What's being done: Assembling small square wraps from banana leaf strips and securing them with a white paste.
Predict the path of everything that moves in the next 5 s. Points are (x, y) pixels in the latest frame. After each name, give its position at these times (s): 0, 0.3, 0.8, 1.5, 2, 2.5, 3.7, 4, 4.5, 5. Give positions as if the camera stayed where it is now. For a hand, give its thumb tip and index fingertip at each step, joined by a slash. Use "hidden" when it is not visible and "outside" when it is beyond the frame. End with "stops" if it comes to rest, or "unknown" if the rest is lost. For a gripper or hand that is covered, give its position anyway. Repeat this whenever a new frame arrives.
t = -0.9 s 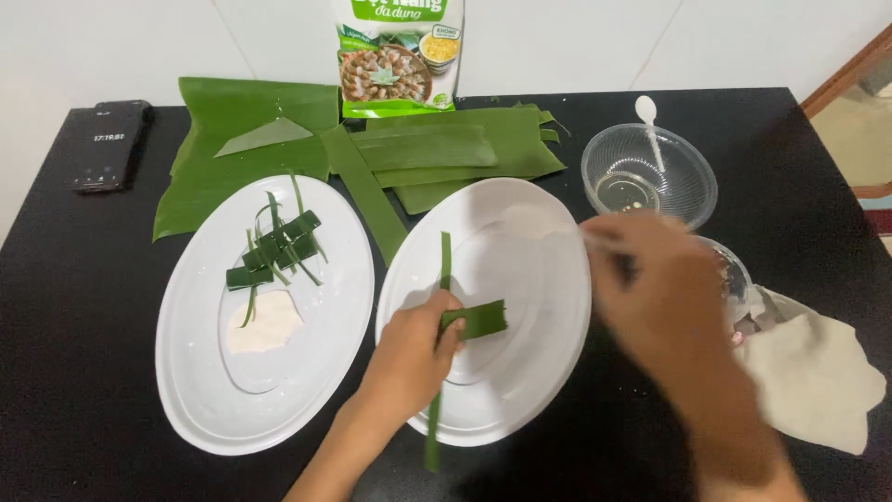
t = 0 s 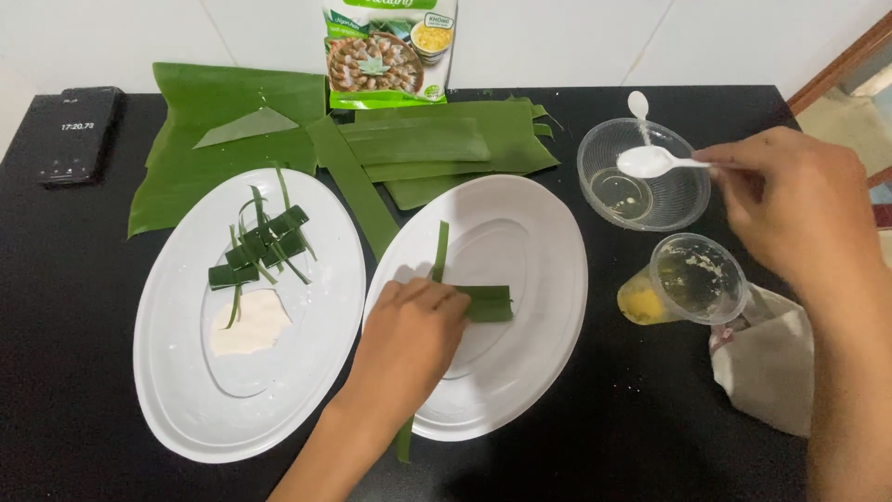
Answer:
white plastic spoon: (669, 163) (538, 282) (513, 307) (515, 288) (512, 287) (279, 327) (250, 332) (254, 327) (269, 328) (288, 317)
left hand: (457, 315)/(453, 316) (454, 336)/(457, 315) (445, 334)/(456, 318) (444, 335)/(457, 317) (449, 339)/(459, 316) (255, 396)/(257, 373) (257, 387)/(255, 380) (257, 385)/(254, 379) (259, 382)/(253, 373) (279, 363)/(259, 359)
right hand: (718, 175)/(694, 159) (599, 291)/(565, 275) (551, 310)/(530, 297) (550, 301)/(529, 287) (554, 296)/(537, 287) (354, 298)/(300, 310) (305, 300)/(267, 324) (316, 294)/(275, 312) (347, 318)/(288, 323) (329, 314)/(303, 305)

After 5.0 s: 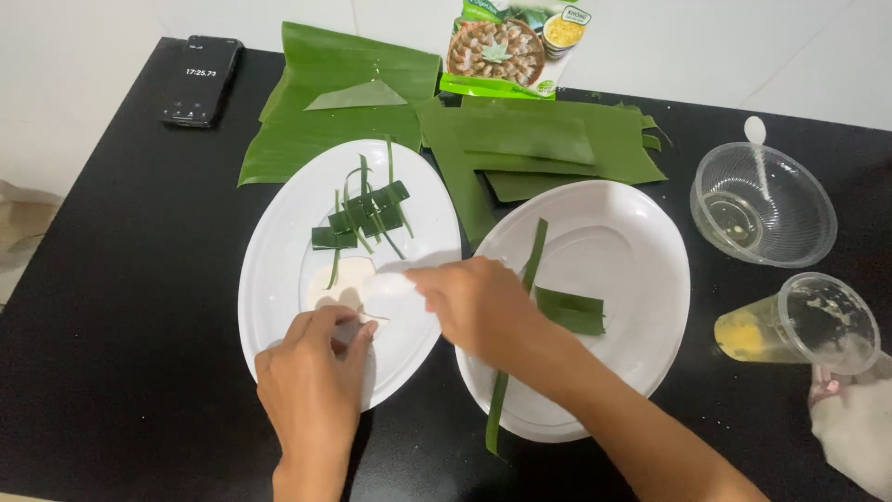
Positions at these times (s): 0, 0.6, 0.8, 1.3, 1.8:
white plastic spoon: (401, 287) (599, 228) (611, 244) (633, 249) (633, 249)
small piece of white dough: (368, 315) (373, 314) (398, 297) (596, 280) (587, 266)
left hand: (371, 331)/(352, 323) (365, 330)/(359, 327) (392, 312)/(397, 295) (613, 280)/(604, 267) (600, 277)/(586, 256)
right hand: (431, 291)/(405, 278) (615, 246)/(612, 233) (626, 256)/(625, 242) (596, 285)/(592, 269) (595, 274)/(596, 266)

